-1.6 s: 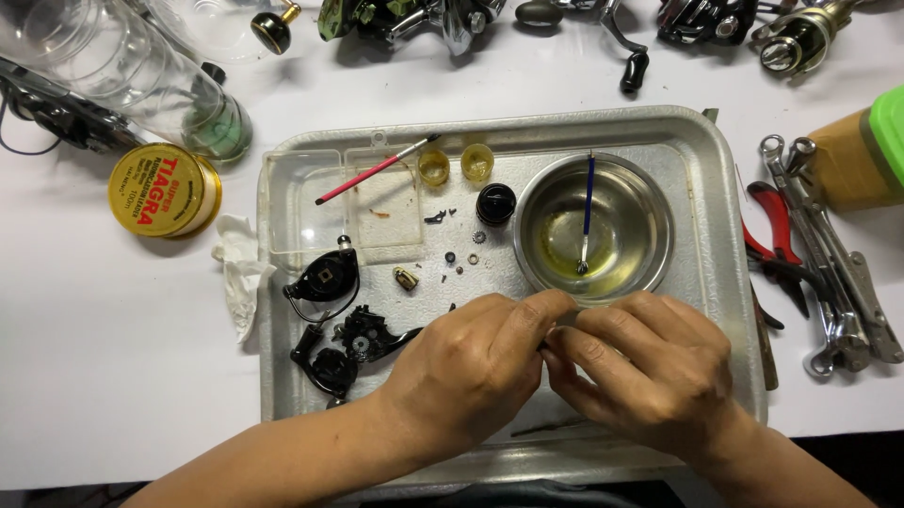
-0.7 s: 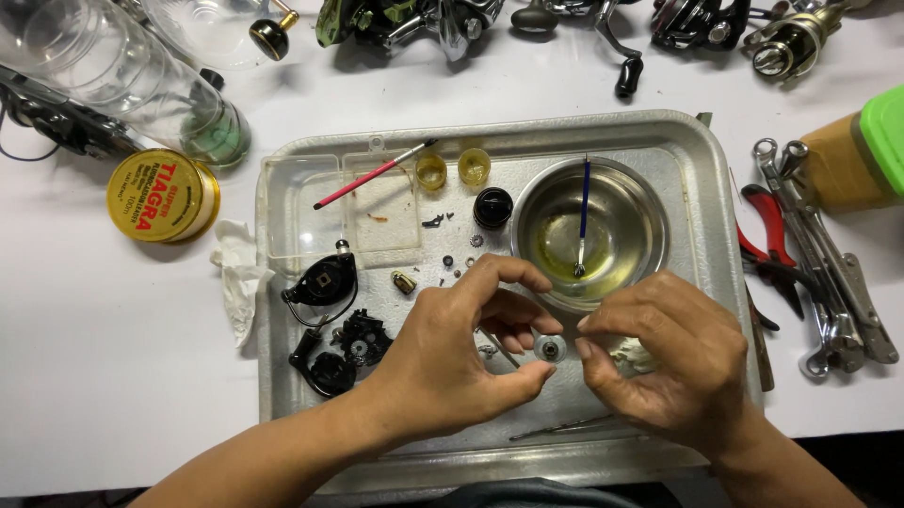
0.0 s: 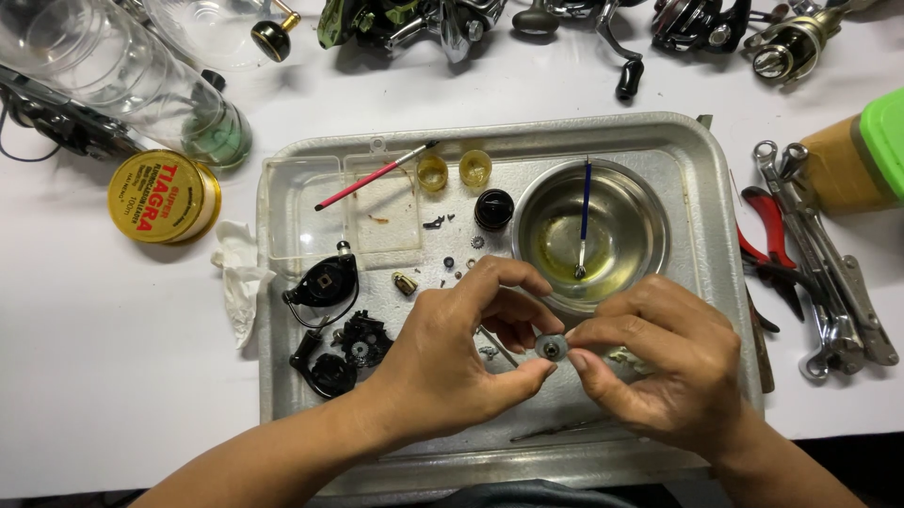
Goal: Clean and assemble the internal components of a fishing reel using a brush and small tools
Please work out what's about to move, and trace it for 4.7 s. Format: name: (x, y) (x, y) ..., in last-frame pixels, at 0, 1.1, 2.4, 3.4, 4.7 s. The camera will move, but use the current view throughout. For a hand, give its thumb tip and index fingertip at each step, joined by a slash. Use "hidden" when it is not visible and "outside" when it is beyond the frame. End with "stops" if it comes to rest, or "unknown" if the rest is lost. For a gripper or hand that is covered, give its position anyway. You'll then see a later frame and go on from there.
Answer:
silver drive gear with shaft: (551, 347) (575, 378) (568, 359) stops
left hand: (549, 361)/(545, 295) (574, 382)/(579, 365) (561, 361)/(546, 358) (558, 354)/(550, 341) (561, 356)/(554, 343)
right hand: (570, 345)/(573, 339) (598, 377)/(595, 378) (573, 357)/(581, 344) (574, 357)/(588, 347) (577, 357)/(592, 349)

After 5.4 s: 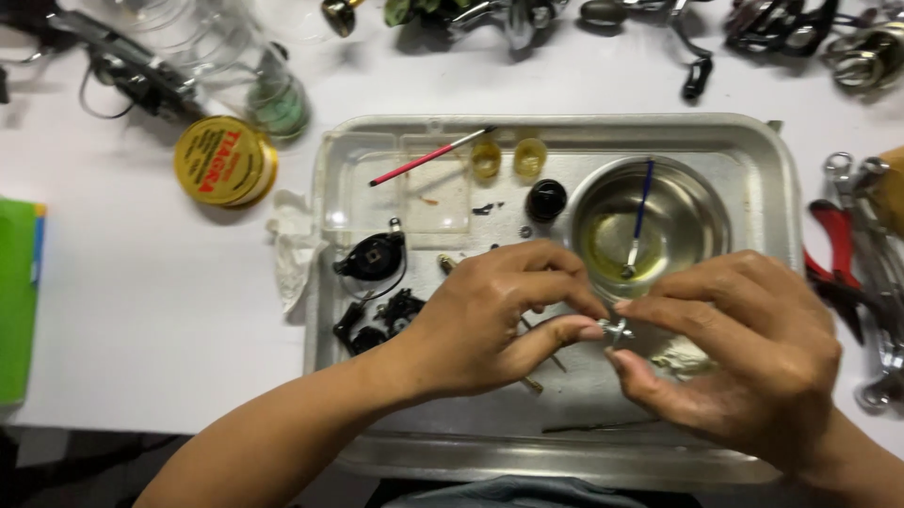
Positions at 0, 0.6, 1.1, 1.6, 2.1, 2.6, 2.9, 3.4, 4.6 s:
silver drive gear with shaft: (617, 330) (583, 330) (567, 336) stops
black reel body with foot: (403, 312) (403, 312) (403, 312) (397, 326) (456, 314) (616, 228) (666, 222) (712, 177) (613, 268)
left hand: (594, 326)/(600, 308) (440, 227)/(484, 199) (325, 192)/(368, 175) (331, 191)/(379, 173) (374, 190)/(414, 182) (440, 225)/(481, 207) (417, 211)/(455, 199) (413, 214)/(457, 203) (447, 239)/(494, 233)
right hand: (606, 331)/(625, 303) (578, 334)/(588, 322) (540, 356)/(558, 339) (440, 327)/(463, 314) (508, 308)/(512, 290) (650, 244)/(669, 230) (716, 215)/(716, 192) (736, 207)/(748, 188) (661, 277)/(668, 261)

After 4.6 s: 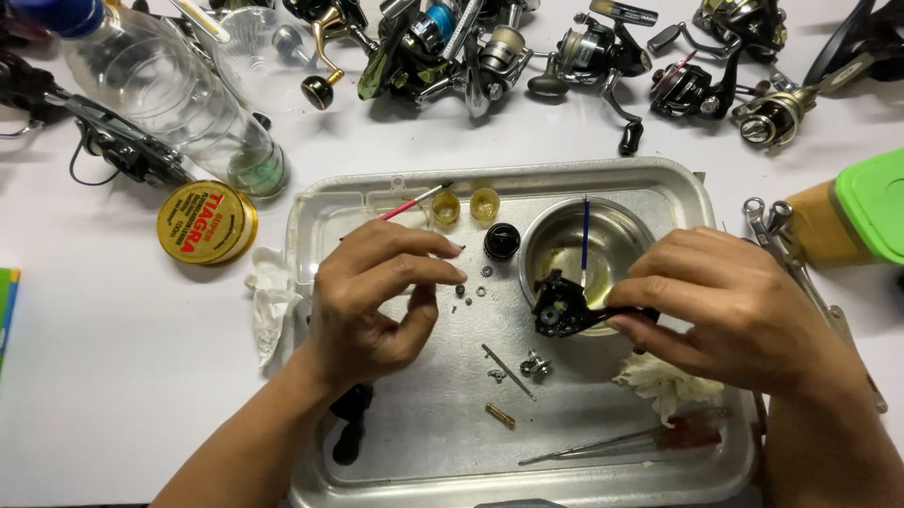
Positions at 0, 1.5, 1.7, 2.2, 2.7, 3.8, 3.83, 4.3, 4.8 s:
black reel body with foot: (568, 309) (508, 368) (497, 371) (482, 351) (483, 367) (482, 358) stops
left hand: (419, 290)/(459, 283) (489, 331)/(497, 324) (490, 332)/(512, 323) (473, 325)/(503, 305) (462, 373)/(473, 311) (469, 372)/(479, 312) (469, 371)/(479, 312) (467, 366)/(479, 313) (464, 363)/(479, 314)
right hand: (610, 315)/(616, 301) (662, 194)/(653, 151) (655, 196)/(644, 151) (660, 191)/(650, 143) (664, 198)/(645, 155) (687, 188)/(672, 168) (686, 187)/(672, 169) (680, 188)/(669, 172) (672, 190)/(665, 174)

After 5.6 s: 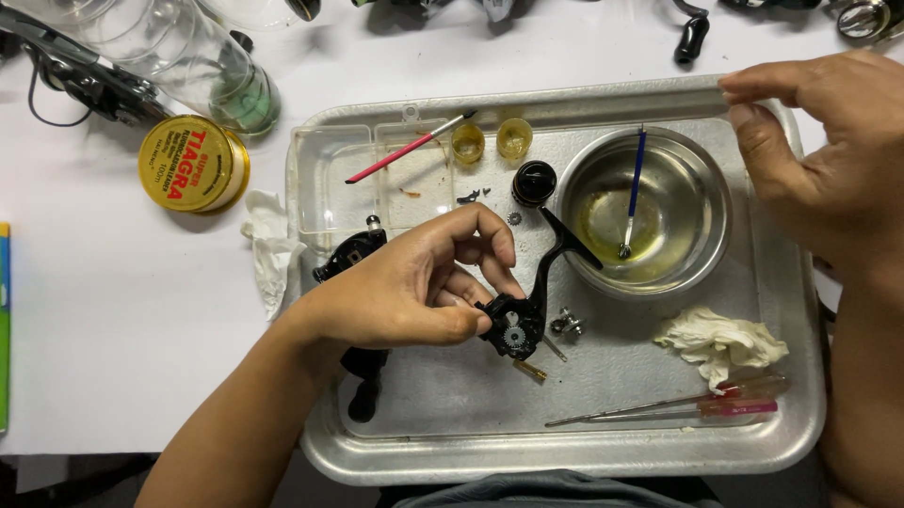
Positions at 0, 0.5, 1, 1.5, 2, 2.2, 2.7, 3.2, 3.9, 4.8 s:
black reel body with foot: (517, 323) (516, 323) (517, 323) (517, 324) (518, 327) (517, 328) (516, 322) (516, 295) stops
left hand: (488, 324)/(502, 268) (489, 325)/(504, 269) (490, 325)/(503, 269) (490, 326)/(504, 271) (493, 328)/(506, 272) (489, 321)/(507, 272) (486, 311)/(505, 267) (490, 305)/(487, 241) (492, 301)/(487, 242) (485, 281)/(492, 240)

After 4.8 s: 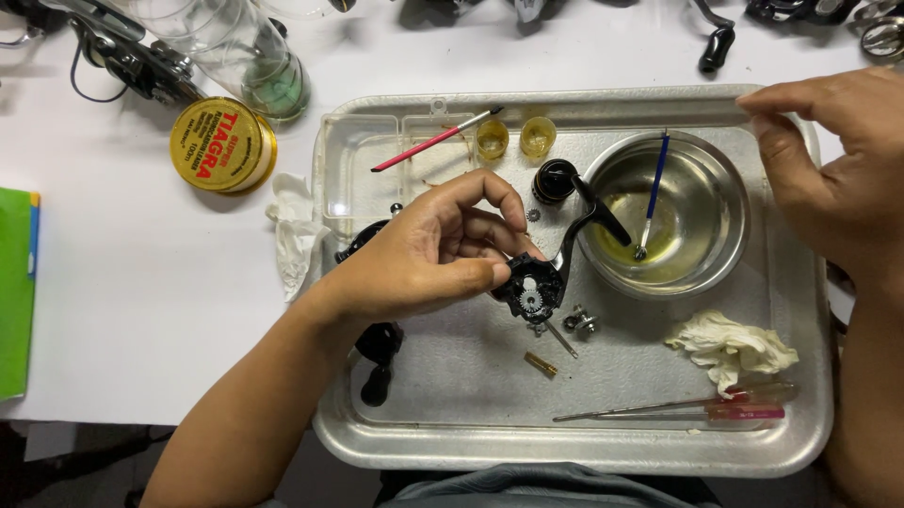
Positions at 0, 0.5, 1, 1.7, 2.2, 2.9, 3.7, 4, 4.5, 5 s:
black reel body with foot: (534, 285) (528, 290) (526, 290) (529, 270) (527, 269) (530, 274) (529, 252) (518, 230) (427, 303) (411, 372)
left hand: (508, 270)/(516, 231) (503, 266)/(514, 233) (506, 267)/(515, 231) (501, 268)/(492, 217) (504, 263)/(493, 218) (507, 263)/(502, 220) (496, 239)/(494, 204) (482, 230)/(481, 181) (390, 329)/(359, 257) (370, 388)/(356, 346)
right hand: (755, 114)/(746, 104) (757, 115)/(746, 101) (756, 115)/(747, 103) (758, 116)/(750, 103) (755, 116)/(747, 106) (752, 116)/(743, 108) (757, 116)/(742, 112) (770, 110)/(754, 107) (768, 117)/(755, 121) (581, 328)/(585, 323)

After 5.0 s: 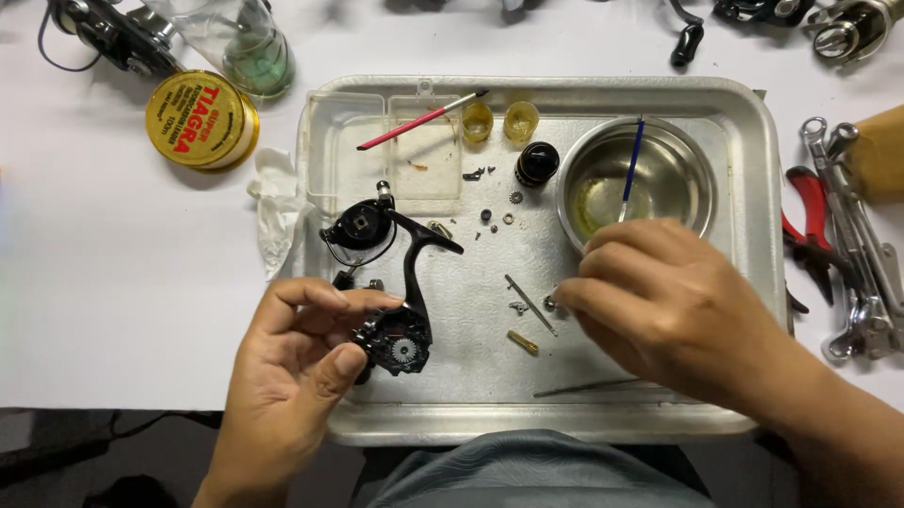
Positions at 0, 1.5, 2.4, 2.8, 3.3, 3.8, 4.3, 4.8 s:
black reel body with foot: (400, 336) (515, 339) (529, 346) (500, 333) (473, 327) (470, 330) (455, 326) (466, 336)
small silver slider piece: (518, 308) (597, 367) (552, 358) (586, 348) (570, 327) (566, 327) (562, 327) hidden
left hand: (360, 349)/(345, 311) (496, 370)/(472, 329) (533, 394)/(496, 345) (493, 376)/(459, 331) (449, 353)/(425, 315) (448, 354)/(425, 317) (435, 347)/(414, 313) (432, 347)/(423, 313)
right hand: (564, 294)/(569, 290) (608, 374)/(596, 373) (556, 360)/(564, 359) (587, 352)/(595, 352) (590, 349)/(575, 330) (580, 353)/(578, 341) (582, 339)/(580, 333) (569, 332)/(576, 331)

